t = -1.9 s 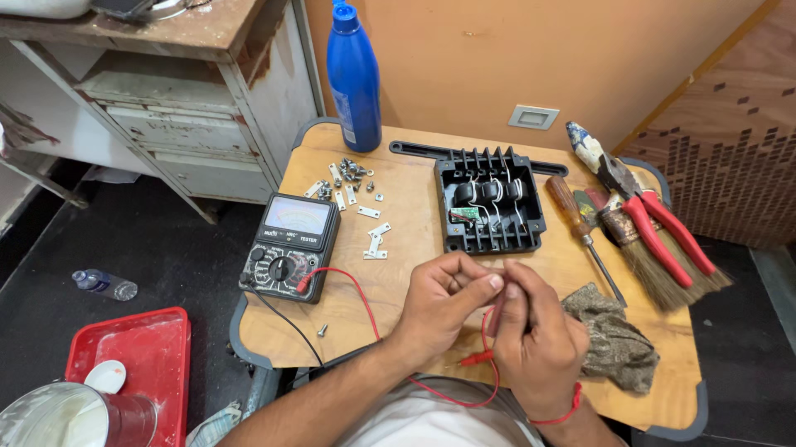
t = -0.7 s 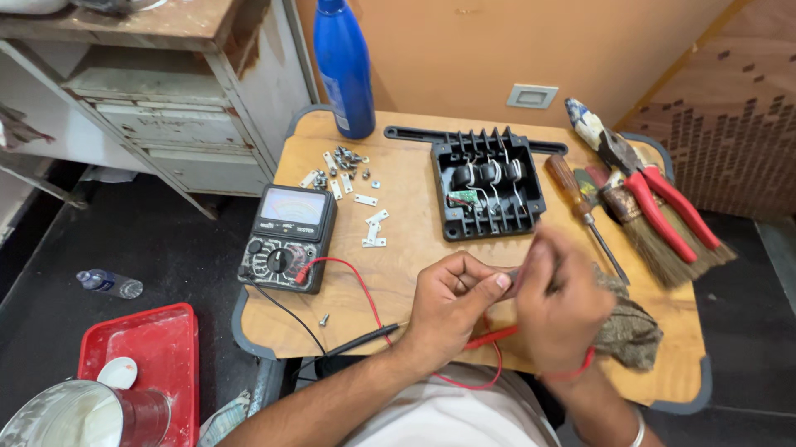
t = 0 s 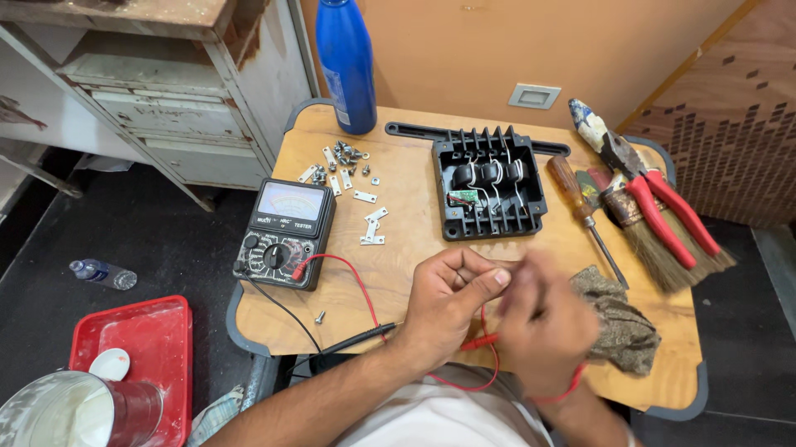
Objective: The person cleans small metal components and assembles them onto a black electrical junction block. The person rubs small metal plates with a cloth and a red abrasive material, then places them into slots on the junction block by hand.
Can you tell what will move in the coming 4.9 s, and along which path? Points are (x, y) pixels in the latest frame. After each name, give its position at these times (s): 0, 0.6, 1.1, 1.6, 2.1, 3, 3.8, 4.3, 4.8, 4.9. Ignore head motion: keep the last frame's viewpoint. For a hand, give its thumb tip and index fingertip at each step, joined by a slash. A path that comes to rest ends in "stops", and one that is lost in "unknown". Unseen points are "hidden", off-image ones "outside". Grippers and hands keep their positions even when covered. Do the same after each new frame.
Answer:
red sandpaper piece: (511, 291) (521, 271) (498, 296) (509, 294) (548, 276) (513, 287) (518, 278) (514, 294) (511, 308) (510, 309)
left hand: (501, 275)/(502, 277) (493, 270)/(495, 271) (496, 273)/(496, 275) (498, 283)/(497, 286) (489, 264)/(491, 263) (490, 274)/(491, 278) (501, 288)/(500, 288) (504, 278)/(506, 265) (487, 280)/(493, 277) (488, 280)/(491, 276)
right hand: (528, 264)/(536, 247) (530, 257)/(533, 238) (520, 266)/(523, 245) (530, 266)/(534, 246) (567, 262)/(579, 223) (533, 264)/(547, 239) (537, 257)/(535, 234) (532, 268)/(530, 247) (524, 281)/(517, 259) (523, 282)/(513, 261)

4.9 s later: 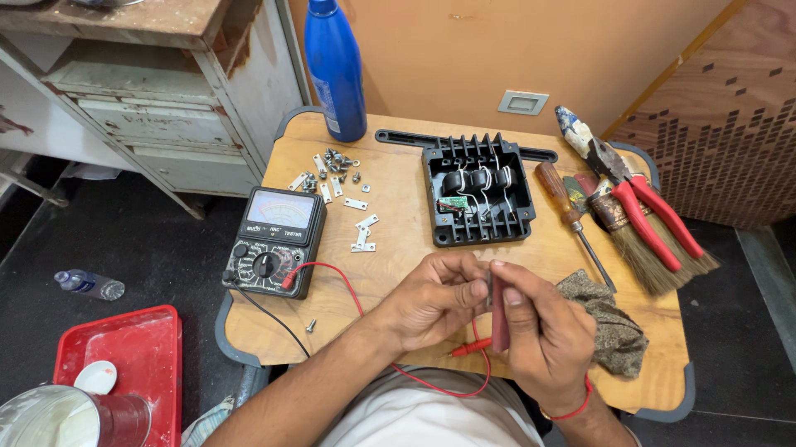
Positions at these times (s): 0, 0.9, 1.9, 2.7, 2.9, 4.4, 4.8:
small flat metal plate: (489, 286) (496, 286) (505, 296) (495, 272) (503, 287) (505, 261) (488, 263)
red sandpaper piece: (499, 313) (500, 307) (511, 286) (497, 301) (512, 277) (542, 271) (527, 287)
left hand: (477, 284)/(480, 280) (490, 299)/(500, 287) (501, 311)/(507, 304) (490, 282)/(497, 273) (497, 297)/(504, 291) (484, 273)/(494, 256) (478, 267)/(483, 256)
right hand: (511, 286)/(501, 266) (513, 277)/(506, 258) (526, 264)/(522, 245) (513, 267)/(510, 248) (529, 258)/(524, 238) (512, 272)/(519, 264) (523, 280)/(523, 269)

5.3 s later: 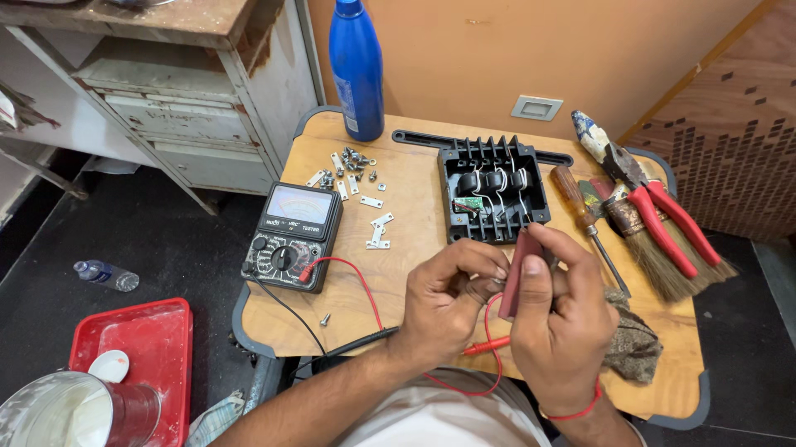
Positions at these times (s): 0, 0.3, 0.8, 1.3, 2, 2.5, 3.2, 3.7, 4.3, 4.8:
red sandpaper piece: (517, 273) (506, 276) (508, 272) (498, 295) (493, 297) (503, 288) (511, 276) (512, 276) (504, 291) (514, 286)
left hand: (500, 280)/(496, 278) (492, 278)/(492, 275) (491, 276)/(494, 273) (493, 276)/(487, 270) (481, 277)/(493, 273) (492, 277)/(492, 275) (498, 281)/(497, 279) (494, 280)/(495, 276) (497, 277)/(498, 273) (503, 286)/(505, 280)
right hand: (531, 265)/(539, 237) (521, 266)/(530, 241) (520, 262)/(528, 240) (519, 270)/(522, 248) (518, 273)/(522, 251) (527, 266)/(530, 244) (524, 266)/(523, 242) (526, 266)/(526, 244) (523, 268)/(528, 245) (535, 262)/(540, 241)

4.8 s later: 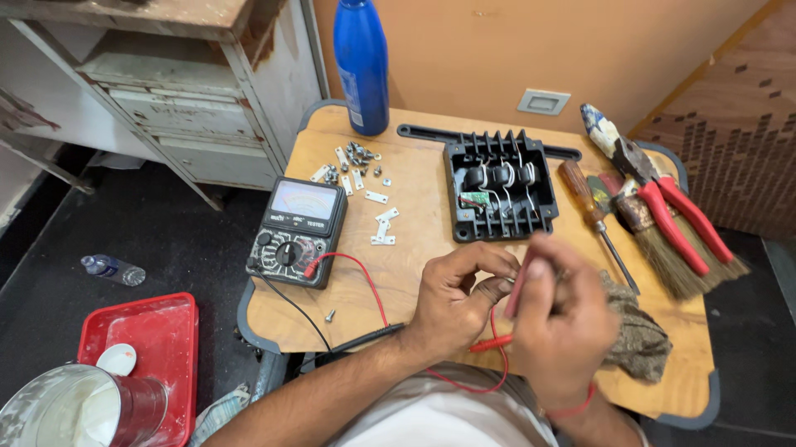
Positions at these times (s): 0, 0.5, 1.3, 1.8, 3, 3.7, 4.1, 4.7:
small flat metal plate: (509, 281) (503, 264) (504, 269) (500, 272) (493, 264) (498, 271) (499, 275) (493, 264)
red sandpaper piece: (519, 283) (544, 282) (517, 268) (510, 274) (514, 273) (507, 286) (507, 285) (493, 299)
left hand: (508, 283)/(510, 277) (497, 264)/(493, 258) (502, 272)/(497, 267) (495, 269)/(495, 267) (491, 262)/(486, 257) (494, 271)/(496, 268) (488, 273)/(501, 271) (493, 265)/(490, 262)
right hand: (541, 258)/(545, 238) (557, 267)/(565, 236) (531, 256)/(537, 233) (526, 262)/(530, 239) (529, 256)/(531, 234) (524, 266)/(524, 245) (532, 257)/(531, 236) (514, 269)/(517, 245)

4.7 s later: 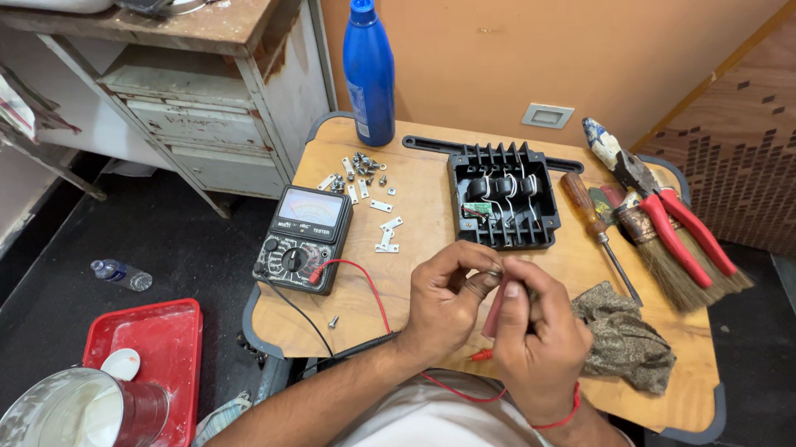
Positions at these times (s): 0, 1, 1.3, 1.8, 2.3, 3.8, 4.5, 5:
red sandpaper piece: (496, 307) (511, 291) (542, 290) (504, 311) (510, 309) (502, 302) (512, 294) (502, 307)
left hand: (496, 274)/(494, 271) (500, 277)/(496, 271) (485, 262)/(481, 253) (496, 274)/(487, 266) (505, 282)/(498, 279) (498, 271)/(489, 265) (502, 281)/(492, 275) (502, 280)/(496, 280)
right hand: (517, 277)/(520, 254) (532, 265)/(535, 245) (563, 275)/(566, 249) (529, 287)/(538, 263) (534, 282)/(535, 256) (523, 282)/(532, 263) (532, 276)/(543, 270) (523, 280)/(535, 272)

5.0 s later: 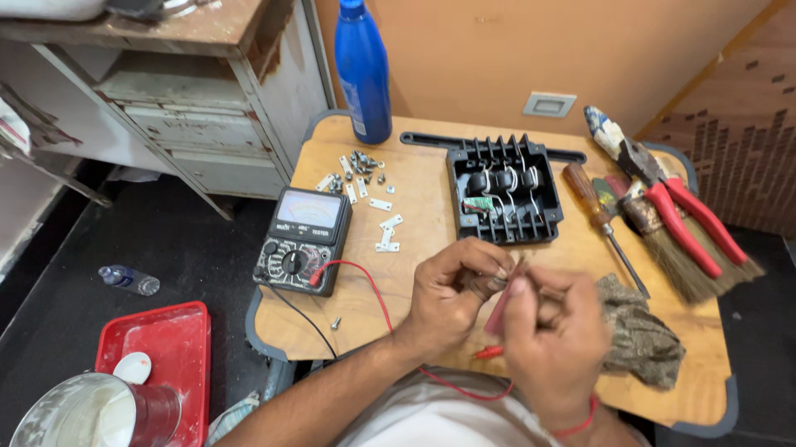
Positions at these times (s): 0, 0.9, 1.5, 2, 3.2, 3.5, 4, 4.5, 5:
small flat metal plate: (500, 279) (502, 282) (497, 281) (499, 278) (496, 273) (499, 269) (497, 270) (509, 257) (527, 264)
red sandpaper piece: (501, 304) (517, 282) (501, 294) (507, 298) (501, 297) (510, 288) (567, 246) (536, 286) (553, 286)
left hand: (501, 277)/(495, 277) (500, 282)/(493, 278) (488, 284)/(497, 277) (499, 275)/(490, 273) (499, 271)/(490, 266) (501, 272)/(492, 265) (490, 268)/(483, 262) (489, 260)/(495, 254) (500, 264)/(511, 264)
right hand: (522, 277)/(534, 268) (530, 268)/(539, 261) (523, 271)/(534, 259) (524, 283)/(535, 273) (520, 270)/(527, 258) (528, 267)/(534, 256) (575, 231)/(584, 204) (531, 269)/(526, 258) (554, 263)/(544, 268)

